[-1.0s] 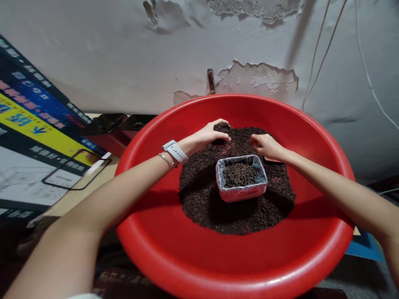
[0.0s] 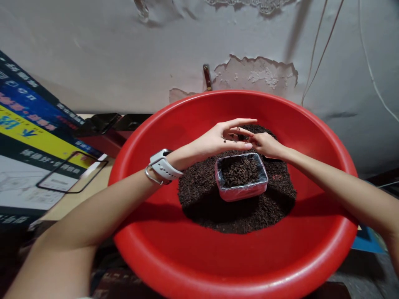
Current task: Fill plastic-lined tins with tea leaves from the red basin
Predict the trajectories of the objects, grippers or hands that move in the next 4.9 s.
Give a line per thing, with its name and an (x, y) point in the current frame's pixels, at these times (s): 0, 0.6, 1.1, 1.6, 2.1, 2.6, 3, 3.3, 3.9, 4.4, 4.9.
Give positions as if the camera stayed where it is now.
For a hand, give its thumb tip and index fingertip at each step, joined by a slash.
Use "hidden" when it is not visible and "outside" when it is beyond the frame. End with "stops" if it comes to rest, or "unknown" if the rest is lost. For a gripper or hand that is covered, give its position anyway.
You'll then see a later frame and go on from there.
clear plastic liner bag: (241, 176) (241, 176) (241, 176) (241, 176) (241, 176) (241, 176) (241, 176) (241, 176) (242, 174) (242, 169) (241, 166)
left hand: (253, 148)/(257, 123) (240, 140)/(241, 126) unknown

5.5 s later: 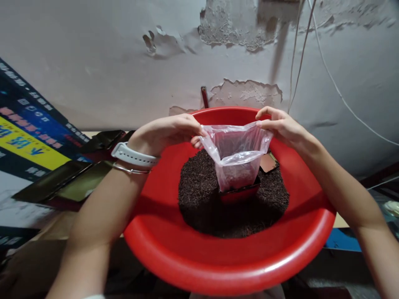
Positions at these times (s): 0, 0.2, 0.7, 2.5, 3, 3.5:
clear plastic liner bag: (237, 155) (237, 156) (237, 158) (232, 170) (234, 170) (236, 170)
left hand: (210, 138)/(199, 146) (204, 140)/(192, 147) (229, 175)/(230, 172) unknown
right hand: (252, 131)/(255, 125) (253, 128)/(254, 124) (251, 173)/(248, 166) unknown

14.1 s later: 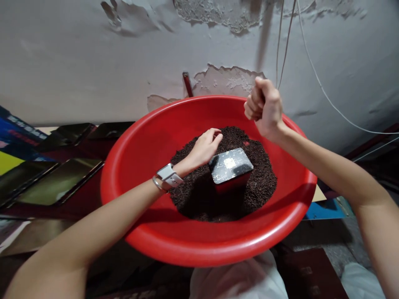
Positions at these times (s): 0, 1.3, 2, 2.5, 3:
red rectangular tea tin: (231, 176) (227, 162) (317, 121) outside (310, 206)
black tin lid: (231, 164) (226, 142) (344, 102) outside (316, 204)
left hand: (221, 136)/(223, 133) (221, 159)/(215, 152) unknown
right hand: (263, 62)/(263, 99) (238, 161)/(238, 132) (328, 129)/(358, 104) outside (308, 207)/(325, 205)

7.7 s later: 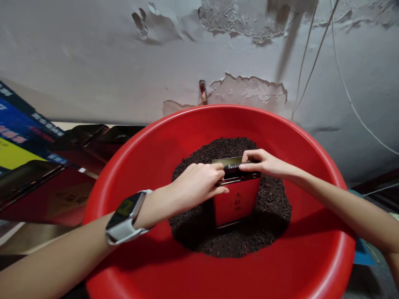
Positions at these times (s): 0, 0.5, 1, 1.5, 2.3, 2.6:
red rectangular tea tin: (236, 193) (241, 191) (241, 193) (242, 204) stops
clear plastic liner bag: (227, 180) (239, 189) (237, 189) (241, 178) (252, 178) (246, 179)
black tin lid: (237, 170) (260, 156) (272, 171) (272, 171) (272, 171) hidden
left hand: (223, 190)/(215, 188) (223, 213)/(218, 212) (225, 217)/(219, 210) (236, 173)/(235, 159) (237, 181)/(249, 175) (235, 183)/(240, 189)
right hand: (237, 166)/(249, 166) (261, 154)/(266, 153) (241, 185)/(243, 187) (241, 165)/(241, 160) (250, 151)/(249, 152) (246, 174)/(252, 177)

